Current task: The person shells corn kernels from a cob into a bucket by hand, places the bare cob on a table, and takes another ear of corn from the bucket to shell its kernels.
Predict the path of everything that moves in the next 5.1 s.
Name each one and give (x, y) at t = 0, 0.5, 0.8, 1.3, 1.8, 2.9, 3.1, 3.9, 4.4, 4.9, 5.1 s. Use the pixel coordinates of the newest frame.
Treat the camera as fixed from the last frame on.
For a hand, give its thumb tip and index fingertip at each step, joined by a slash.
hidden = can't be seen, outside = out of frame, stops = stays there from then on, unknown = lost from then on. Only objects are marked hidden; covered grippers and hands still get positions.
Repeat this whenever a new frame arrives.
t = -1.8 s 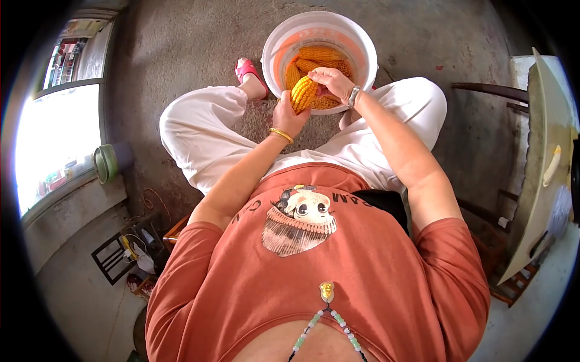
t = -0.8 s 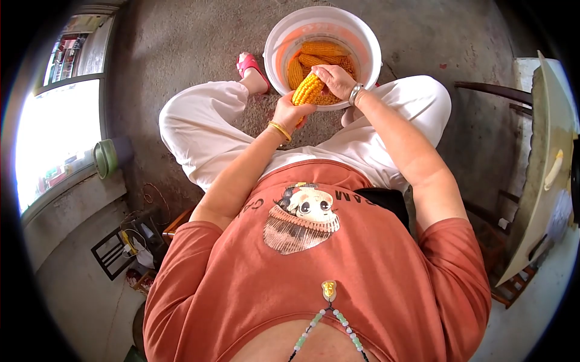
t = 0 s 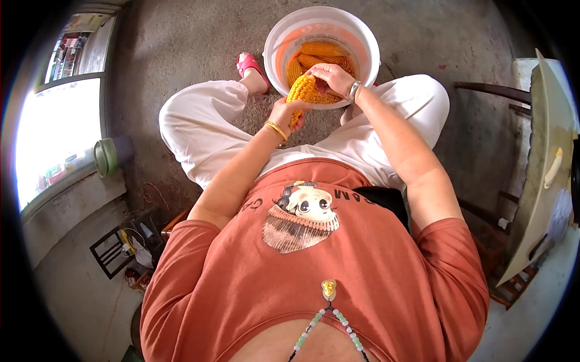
left hand: (308, 105)/(303, 103) (303, 105)/(303, 110) (304, 106)/(303, 110) (303, 105)/(303, 110) (307, 107)/(305, 109) (307, 107)/(305, 110) (307, 107)/(305, 109) (308, 103)/(307, 106) (296, 97)/(305, 102) (303, 93)/(306, 106) (306, 93)/(307, 106)

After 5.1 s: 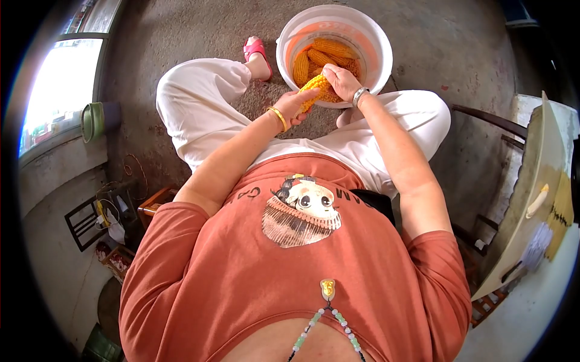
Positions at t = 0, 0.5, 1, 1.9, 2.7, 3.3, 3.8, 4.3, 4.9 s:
left hand: (316, 88)/(313, 101) (306, 88)/(313, 105) (308, 89)/(315, 101) (303, 84)/(314, 105) (311, 83)/(318, 104) (310, 83)/(317, 102) (306, 82)/(314, 104) (311, 82)/(320, 102) (314, 83)/(322, 102)
right hand: (322, 70)/(322, 70) (321, 73)/(316, 76) (320, 74)/(318, 83) (321, 74)/(316, 77) (324, 69)/(322, 73) (323, 76)/(320, 79) (321, 76)/(315, 79) (322, 73)/(319, 76) (323, 70)/(321, 72)

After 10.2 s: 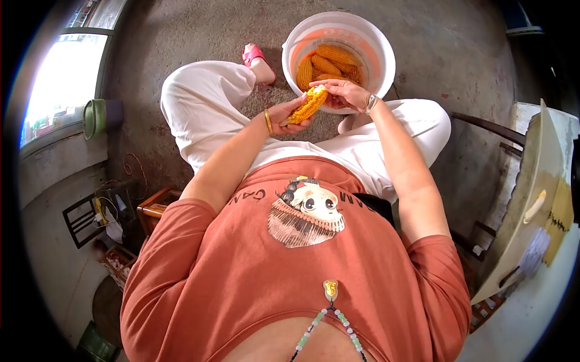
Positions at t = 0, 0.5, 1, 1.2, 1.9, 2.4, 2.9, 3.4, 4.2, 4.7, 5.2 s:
left hand: (304, 95)/(312, 117) (304, 96)/(311, 118) (308, 97)/(312, 118) (310, 97)/(312, 119) (311, 97)/(314, 120) (312, 98)/(315, 121) (311, 95)/(317, 116) (319, 95)/(320, 117) (315, 120)/(310, 115) (318, 120)/(312, 117) (321, 120)/(314, 116)
right hand: (326, 86)/(312, 87) (323, 86)/(316, 89) (324, 84)/(323, 90) (325, 85)/(325, 91) (325, 87)/(324, 90) (325, 85)/(326, 91) (325, 87)/(327, 92) (324, 84)/(330, 91) (324, 89)/(316, 88) (322, 83)/(325, 92) (322, 86)/(323, 92)

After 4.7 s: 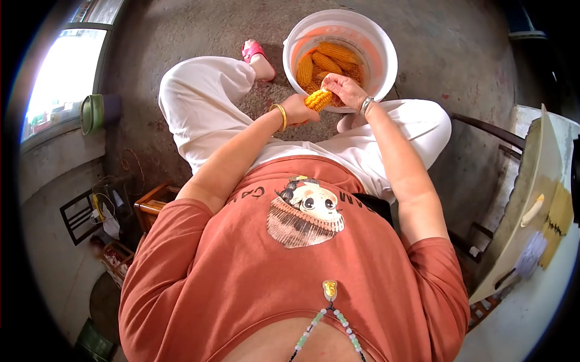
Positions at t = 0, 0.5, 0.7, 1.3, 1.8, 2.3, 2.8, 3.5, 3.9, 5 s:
left hand: (319, 119)/(312, 116) (321, 119)/(315, 115) (323, 118)/(317, 116) (317, 109)/(312, 108) (319, 111)/(314, 110) (321, 109)/(316, 110) (319, 106)/(317, 112) (318, 107)/(315, 108) (317, 102)/(316, 107) (319, 98)/(317, 107)

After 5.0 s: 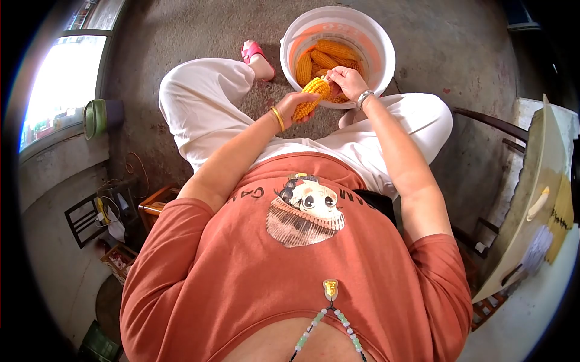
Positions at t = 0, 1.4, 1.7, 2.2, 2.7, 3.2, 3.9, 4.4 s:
left hand: (317, 94)/(316, 104) (316, 92)/(317, 104) (317, 93)/(317, 104) (319, 93)/(318, 103) (317, 92)/(317, 103) (316, 91)/(318, 104) (307, 87)/(317, 97) (311, 87)/(318, 100)

